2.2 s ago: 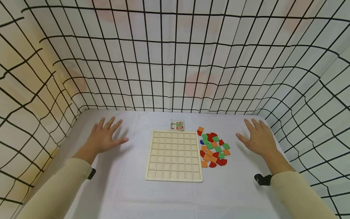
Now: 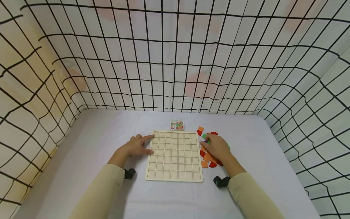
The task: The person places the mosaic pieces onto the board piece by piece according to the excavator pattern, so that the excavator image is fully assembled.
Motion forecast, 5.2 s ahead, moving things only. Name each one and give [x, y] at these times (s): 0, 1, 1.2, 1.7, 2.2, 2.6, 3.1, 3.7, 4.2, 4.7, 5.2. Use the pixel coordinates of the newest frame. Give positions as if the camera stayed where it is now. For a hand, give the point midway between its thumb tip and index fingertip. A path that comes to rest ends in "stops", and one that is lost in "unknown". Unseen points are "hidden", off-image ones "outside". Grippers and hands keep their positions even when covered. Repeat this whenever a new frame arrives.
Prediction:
blue semicircle tile: hidden hidden hidden [204, 142] [204, 142] [204, 143] [196, 146] stops
right hand: [205, 143] [207, 144] [208, 144] [206, 142] [205, 143] [204, 144] [197, 148] [196, 148] [197, 148] [198, 147] [210, 148]

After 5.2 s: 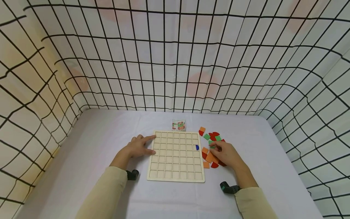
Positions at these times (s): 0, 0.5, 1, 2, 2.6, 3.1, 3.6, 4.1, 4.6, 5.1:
orange square tile: [205, 150] [205, 150] [206, 149] [207, 149] [199, 153] stops
right hand: [212, 148] [208, 150] [209, 149] [210, 150] [203, 154] [200, 154] [199, 150] [198, 147] [199, 148] [201, 145]

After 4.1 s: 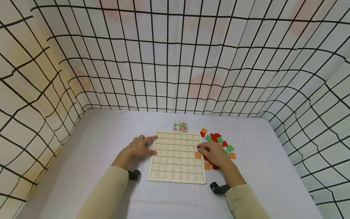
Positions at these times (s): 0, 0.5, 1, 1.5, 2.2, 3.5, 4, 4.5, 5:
right hand: [200, 149] [200, 149] [203, 146] [221, 135] [220, 136] stops

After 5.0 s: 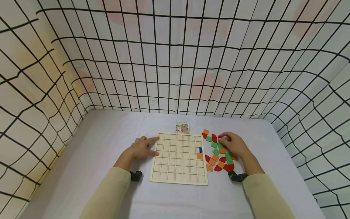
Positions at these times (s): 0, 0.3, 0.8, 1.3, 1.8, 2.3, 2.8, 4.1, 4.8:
red quarter-circle tile: [220, 137] [217, 141] [205, 158] [201, 160] [199, 163] stops
red quarter-circle tile: [218, 168] [218, 168] [218, 168] [218, 168] [218, 168] [218, 168] [218, 168] [217, 166] [202, 169]
right hand: [221, 138] [217, 143] [205, 160] [201, 163] [203, 165] [208, 160] [217, 157] [217, 168] [203, 171]

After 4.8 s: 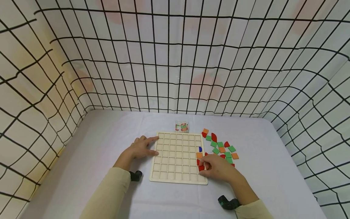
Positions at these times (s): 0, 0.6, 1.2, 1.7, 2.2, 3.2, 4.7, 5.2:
orange square tile: [221, 163] [221, 163] [221, 163] [221, 163] [222, 162] [221, 160] [194, 170] [193, 170]
right hand: [203, 170] [201, 170] [202, 168] [220, 156] [225, 163] [225, 162] [198, 171] [200, 167]

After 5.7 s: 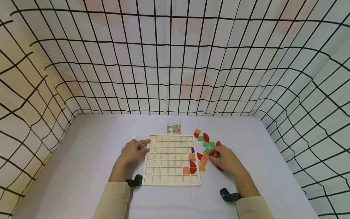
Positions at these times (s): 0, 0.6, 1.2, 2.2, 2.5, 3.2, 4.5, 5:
orange square tile: [206, 156] [206, 155] [201, 156] [186, 164] stops
right hand: [211, 156] [209, 157] [204, 158] [190, 165] [189, 163] [188, 164] [210, 150] [206, 149]

